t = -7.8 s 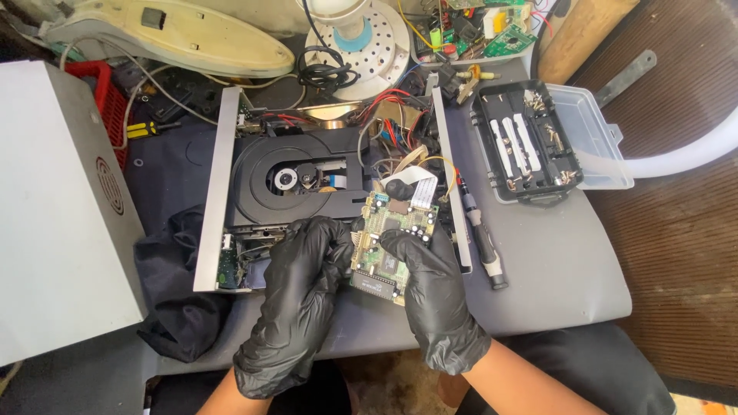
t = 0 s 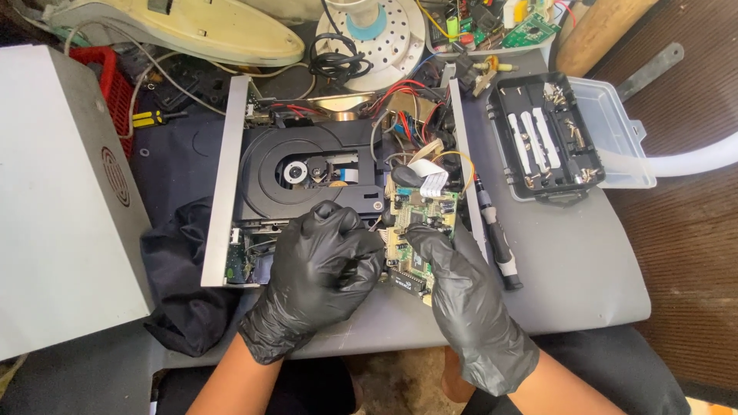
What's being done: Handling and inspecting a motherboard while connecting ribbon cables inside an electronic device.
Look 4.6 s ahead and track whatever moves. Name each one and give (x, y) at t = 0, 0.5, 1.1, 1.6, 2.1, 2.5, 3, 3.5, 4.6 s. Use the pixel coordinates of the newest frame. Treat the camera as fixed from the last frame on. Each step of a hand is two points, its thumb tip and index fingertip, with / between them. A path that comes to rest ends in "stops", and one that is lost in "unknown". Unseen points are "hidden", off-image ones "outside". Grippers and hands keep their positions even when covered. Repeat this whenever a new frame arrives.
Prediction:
green circuit board: (420, 243) (420, 247) (420, 247) (418, 248) (418, 248) (423, 245) (425, 237) (352, 191) (345, 189)
beige ribbon cable: (376, 227) (375, 231) (377, 252) (376, 253) (376, 254) (376, 255) (374, 247) (373, 239) (373, 239)
left hand: (363, 254)/(368, 251) (363, 266)/(362, 260) (365, 264)/(379, 248) (370, 263)/(371, 257) (366, 248)/(369, 241) (363, 246)/(381, 219) (416, 309)/(394, 212) (331, 219)/(326, 225) (308, 229)/(308, 206)
right hand: (438, 241)/(422, 224) (433, 255)/(428, 232) (443, 252)/(449, 234) (421, 268)/(407, 249) (435, 268)/(419, 249) (442, 250)/(436, 225) (472, 207)/(410, 183) (553, 200)/(418, 189) (423, 230)/(414, 182)

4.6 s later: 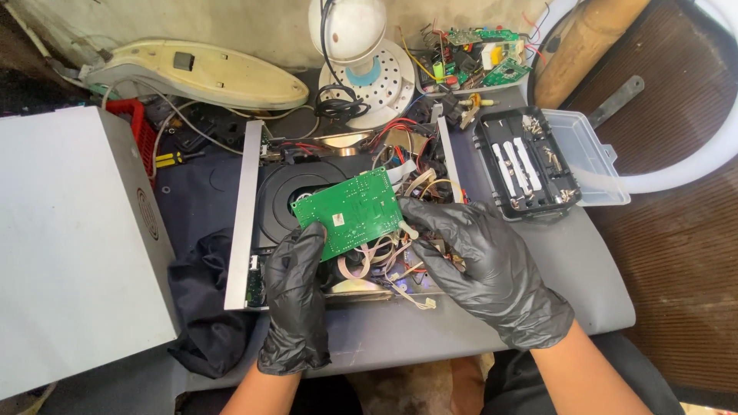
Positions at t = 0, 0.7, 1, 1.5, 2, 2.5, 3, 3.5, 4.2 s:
green circuit board: (348, 213) (345, 225) (343, 226) (341, 229) (345, 233) (347, 237) (330, 230) (328, 229) (334, 226)
left hand: (317, 250)/(316, 230) (374, 244)/(352, 230) (367, 245)/(350, 233) (369, 246)/(350, 232) (365, 252)/(351, 233) (365, 254)/(347, 222) (352, 251)/(336, 232) (349, 252)/(339, 241) (337, 252)/(341, 238)
right hand: (418, 245)/(409, 205) (398, 236)/(408, 223) (402, 241)/(401, 225) (428, 236)/(414, 218) (449, 235)/(423, 212) (447, 241)/(420, 221) (462, 233)/(432, 213) (485, 214)/(459, 191) (444, 216)/(438, 173)

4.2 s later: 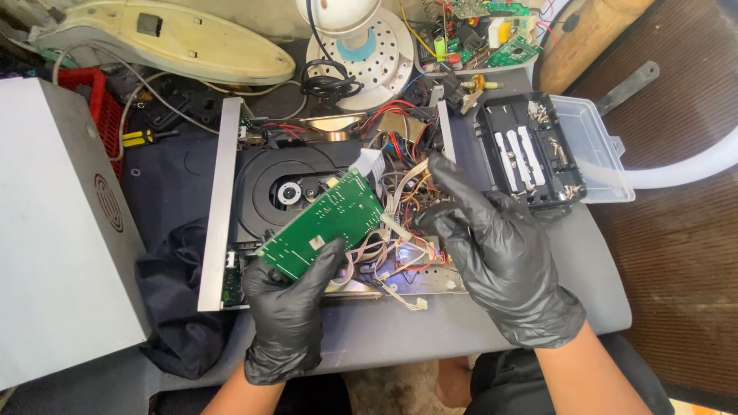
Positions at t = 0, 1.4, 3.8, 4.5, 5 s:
green circuit board: (322, 224) (412, 264) (409, 214) (423, 232) (429, 230)
left hand: (325, 253)/(330, 237) (398, 336)/(393, 251) (218, 282)/(222, 238) (162, 282)/(174, 255) (337, 291)/(365, 284)
right hand: (442, 223)/(438, 177) (439, 294)/(423, 263) (406, 209)/(402, 127) (414, 215)/(438, 134) (422, 212)/(445, 132)

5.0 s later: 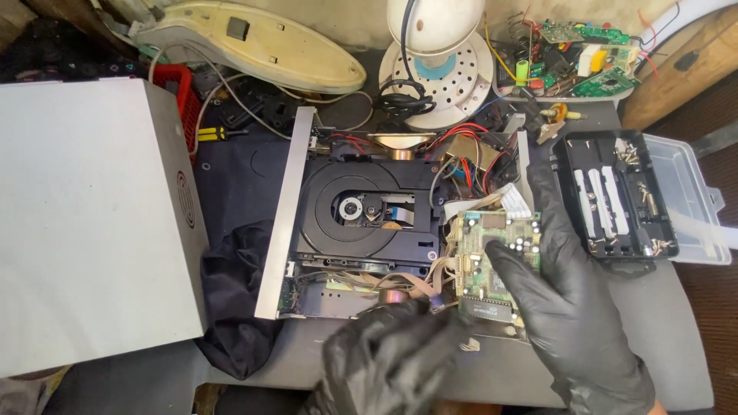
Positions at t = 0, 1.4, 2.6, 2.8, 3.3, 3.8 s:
left hand: (387, 312)/(418, 310) (470, 340)/(480, 294) (388, 295)/(400, 273) (423, 347)/(433, 286) (378, 307)/(427, 276) (392, 301)/(393, 268)
right hand: (494, 247)/(530, 164) (495, 259)/(527, 179) (507, 252)/(548, 173) (512, 250)/(548, 172) (507, 252)/(551, 172) (523, 251)/(544, 179)

